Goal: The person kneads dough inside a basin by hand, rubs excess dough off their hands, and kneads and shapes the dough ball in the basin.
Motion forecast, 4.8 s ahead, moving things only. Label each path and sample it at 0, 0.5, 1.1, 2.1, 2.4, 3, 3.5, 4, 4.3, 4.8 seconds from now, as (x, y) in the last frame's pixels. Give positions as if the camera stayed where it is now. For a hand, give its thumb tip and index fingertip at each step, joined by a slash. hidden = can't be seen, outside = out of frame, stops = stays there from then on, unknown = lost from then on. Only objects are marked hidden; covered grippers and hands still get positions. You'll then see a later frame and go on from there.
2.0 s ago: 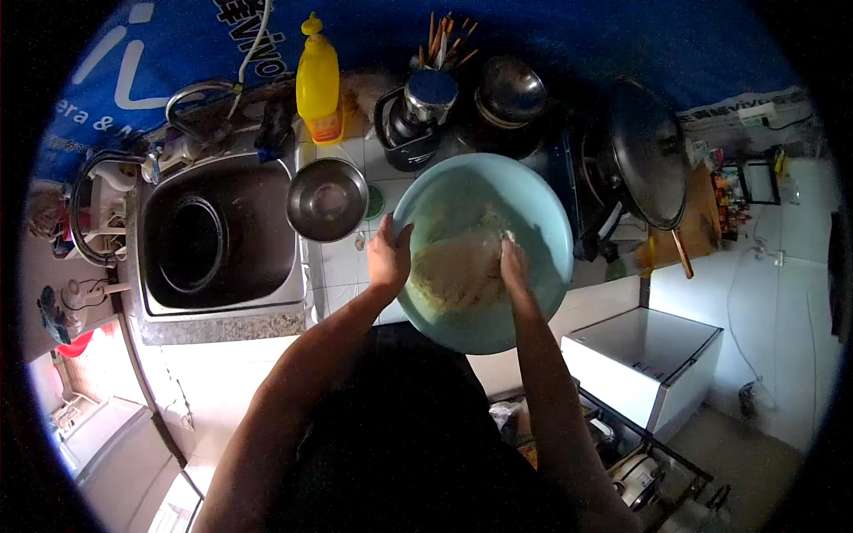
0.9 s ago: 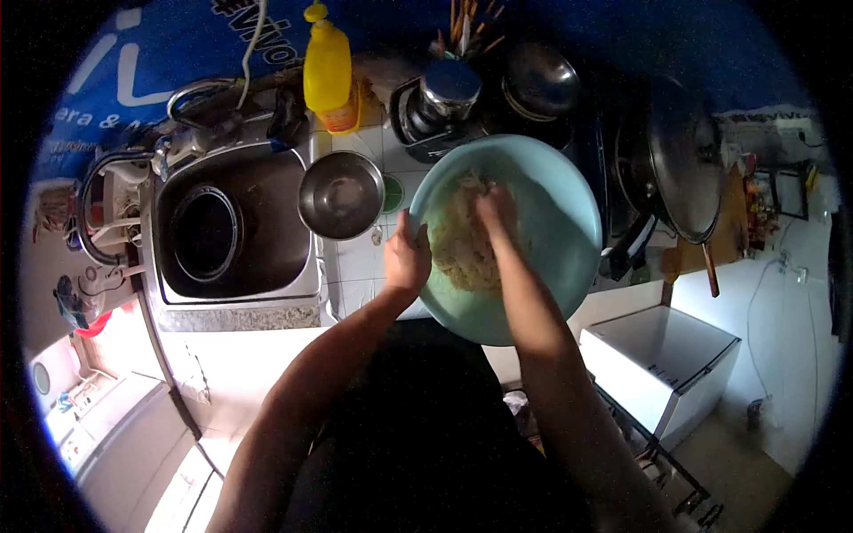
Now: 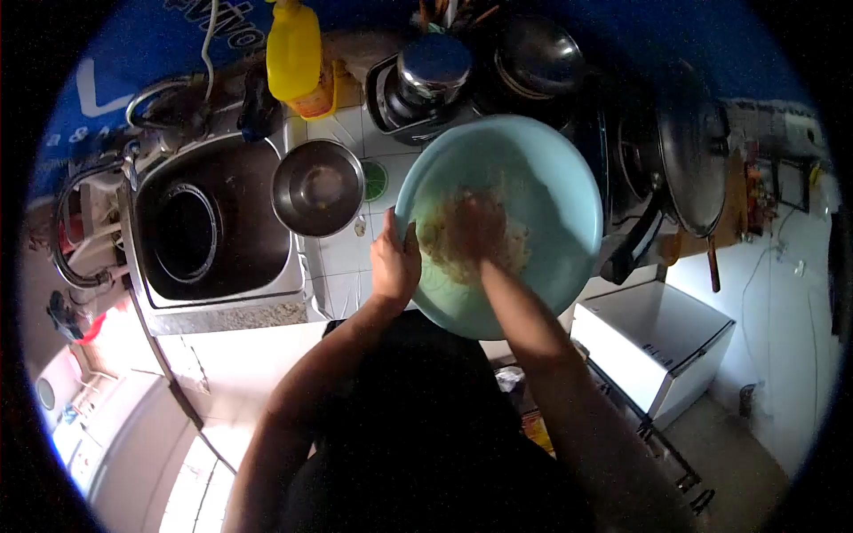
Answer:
large light blue plastic basin: (498, 227) (497, 237) (495, 225) (489, 260) (493, 255) (496, 253) (499, 247) (502, 237) (499, 241) (501, 216)
lump of pale dough: (471, 240) (475, 258) (475, 250) (461, 268) (466, 266) (467, 236) (473, 270) (472, 227) (490, 261) (489, 246)
left hand: (413, 226)/(397, 208) (409, 226)/(395, 209) (408, 227)/(396, 214) (403, 229)/(395, 214) (405, 245)/(398, 229) (406, 246)/(397, 232) (408, 227)/(399, 207) (414, 233)/(400, 215) (409, 224)/(403, 216) (406, 224)/(399, 213)
right hand: (450, 206)/(465, 203) (505, 229)/(505, 224) (436, 229)/(448, 217) (488, 268)/(497, 258) (435, 260)/(455, 238) (475, 186)/(485, 189) (444, 268)/(454, 248) (449, 196)/(464, 185) (461, 255)/(473, 229) (438, 236)/(448, 216)

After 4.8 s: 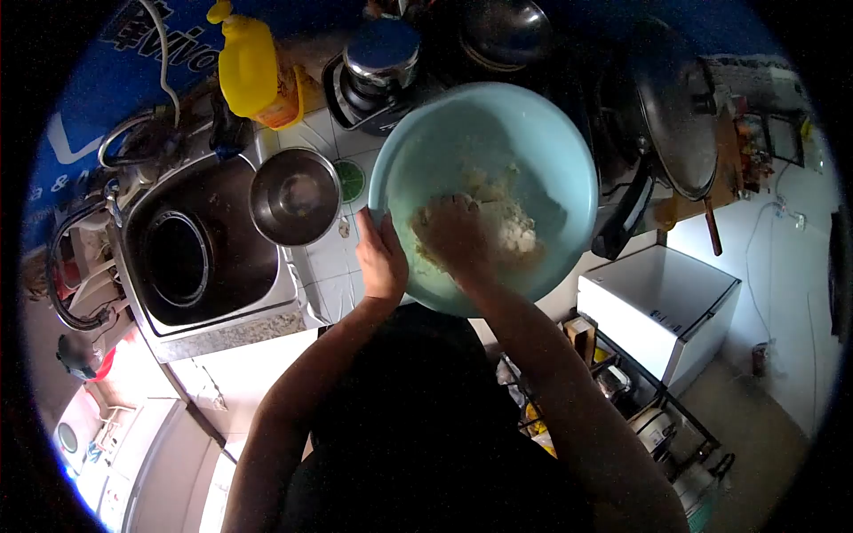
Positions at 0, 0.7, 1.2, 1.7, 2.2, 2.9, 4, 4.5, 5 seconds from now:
large light blue plastic basin: (482, 200) (479, 224) (481, 244) (487, 231) (481, 242) (487, 240) (486, 231) (485, 237) (483, 244)
lump of pale dough: (477, 231) (476, 247) (462, 277) (460, 228) (468, 229) (464, 229) (452, 262) (448, 215) (459, 276)
left hand: (385, 221)/(376, 211) (396, 250)/(375, 237) (390, 227)/(375, 201) (389, 224)/(376, 192) (386, 233)/(367, 206) (391, 225)/(376, 196) (390, 224)/(376, 195) (384, 226)/(367, 201) (392, 228)/(379, 203)
right hand: (422, 228)/(430, 206) (520, 203)/(526, 209) (450, 283)/(468, 259) (468, 183)/(484, 165) (515, 269)/(529, 247) (521, 179)/(503, 183) (428, 275)/(437, 260) (425, 173)/(438, 177) (452, 276)/(459, 258)

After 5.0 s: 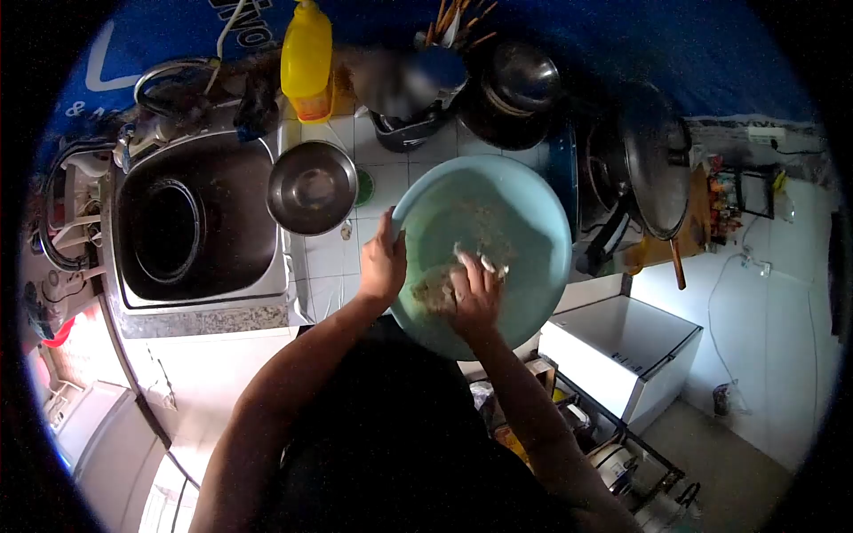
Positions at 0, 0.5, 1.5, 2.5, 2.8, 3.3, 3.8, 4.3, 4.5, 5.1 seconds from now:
large light blue plastic basin: (480, 257) (481, 252) (482, 253) (479, 257) (473, 247) (475, 234) (473, 239) (471, 228) (472, 228) (474, 237)
lump of pale dough: (450, 288) (446, 239) (447, 254) (474, 278) (486, 278) (459, 235) (474, 262) (464, 243) (459, 232) (466, 279)
left hand: (400, 233)/(392, 208) (400, 235)/(391, 207) (401, 234)/(392, 208) (396, 229)/(384, 203) (391, 223)/(377, 199) (386, 226)/(375, 199) (386, 223)/(374, 202) (383, 228)/(370, 200) (383, 222)/(372, 200) (393, 224)/(383, 201)
right hand: (447, 285)/(456, 269) (453, 204)/(462, 206) (436, 233)/(449, 215) (471, 292)/(504, 277) (486, 296)/(508, 262) (461, 213)/(470, 197) (488, 247)/(495, 233) (426, 230)/(441, 218) (424, 212)/(437, 208) (436, 290)/(446, 267)

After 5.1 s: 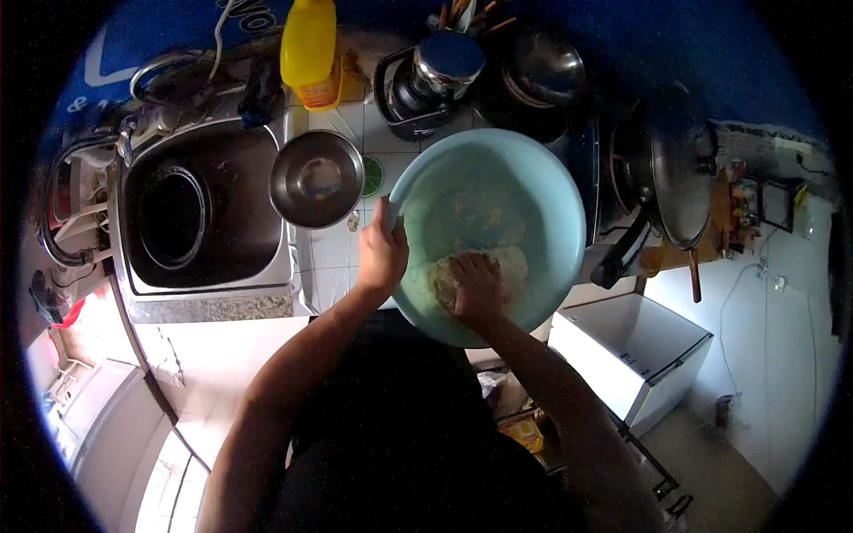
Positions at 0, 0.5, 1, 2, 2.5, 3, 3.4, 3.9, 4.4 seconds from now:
right hand: (444, 288)/(455, 265) (460, 226)/(466, 213) (460, 209)/(460, 210) (449, 186)/(452, 175) (503, 200)/(501, 207) (465, 175)/(464, 181) (493, 238)/(492, 227) (500, 265)/(505, 256) (523, 260)/(522, 253)

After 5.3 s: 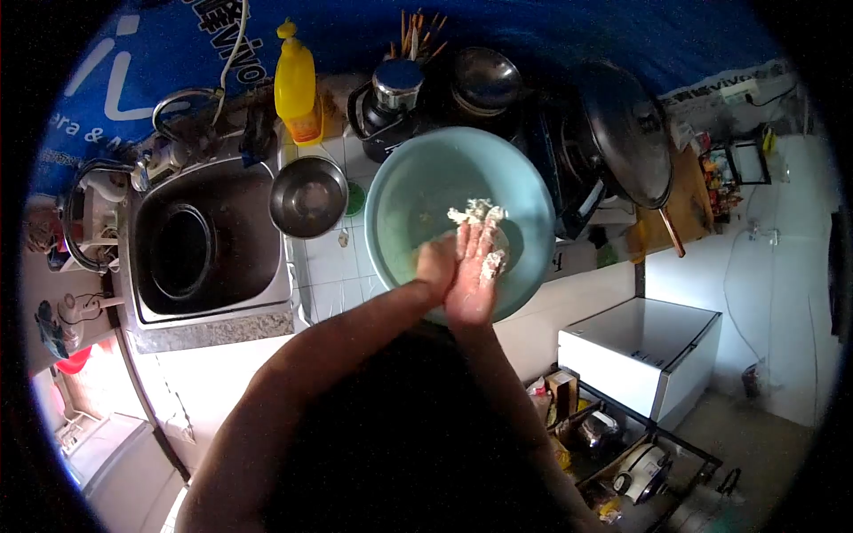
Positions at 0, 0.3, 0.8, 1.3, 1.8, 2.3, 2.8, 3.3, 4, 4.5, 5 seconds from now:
left hand: (453, 247)/(449, 242) (447, 218)/(458, 217) (464, 225)/(464, 223) (458, 208)/(462, 224) (463, 241)/(469, 236) (464, 231)/(489, 219) (471, 257)/(473, 249) (462, 258)/(471, 244) (441, 210)/(443, 220) (472, 223)/(470, 226) (453, 200)/(453, 222)
right hand: (486, 254)/(482, 218) (520, 247)/(494, 214) (502, 253)/(478, 225) (551, 255)/(520, 212) (483, 256)/(490, 210) (570, 265)/(542, 217) (545, 260)/(513, 223) (540, 254)/(510, 215) (537, 262)/(516, 207) (462, 269)/(487, 224) (461, 270)/(485, 221)

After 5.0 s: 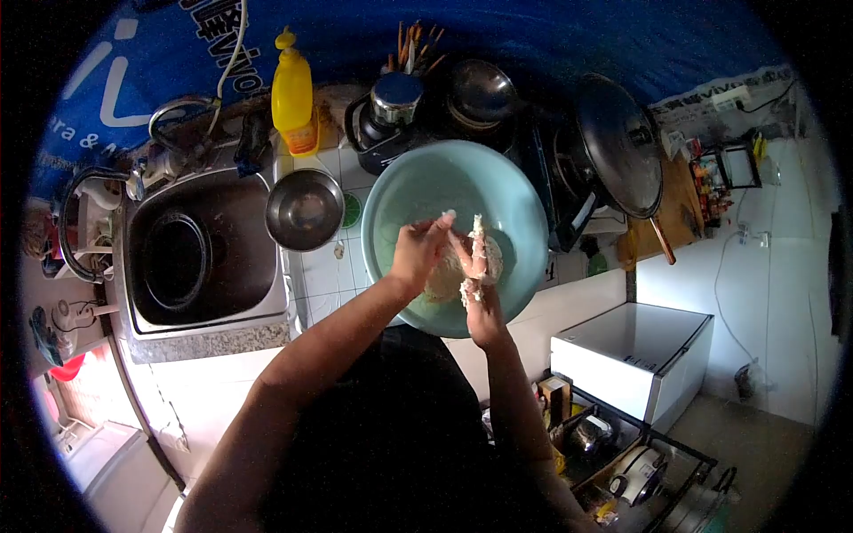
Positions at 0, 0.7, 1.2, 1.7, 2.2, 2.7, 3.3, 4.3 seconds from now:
left hand: (450, 215)/(450, 236) (450, 262)/(444, 250) (468, 276)/(458, 252) (457, 270)/(453, 245) (478, 276)/(476, 269) (459, 283)/(461, 281) (463, 275)/(469, 264) (465, 244)/(467, 258)
right hand: (458, 284)/(481, 236) (501, 281)/(522, 256) (521, 275)/(524, 261) (488, 253)/(502, 235) (478, 243)/(509, 226) (475, 251)/(477, 227) (462, 280)/(470, 246) (511, 284)/(493, 262)

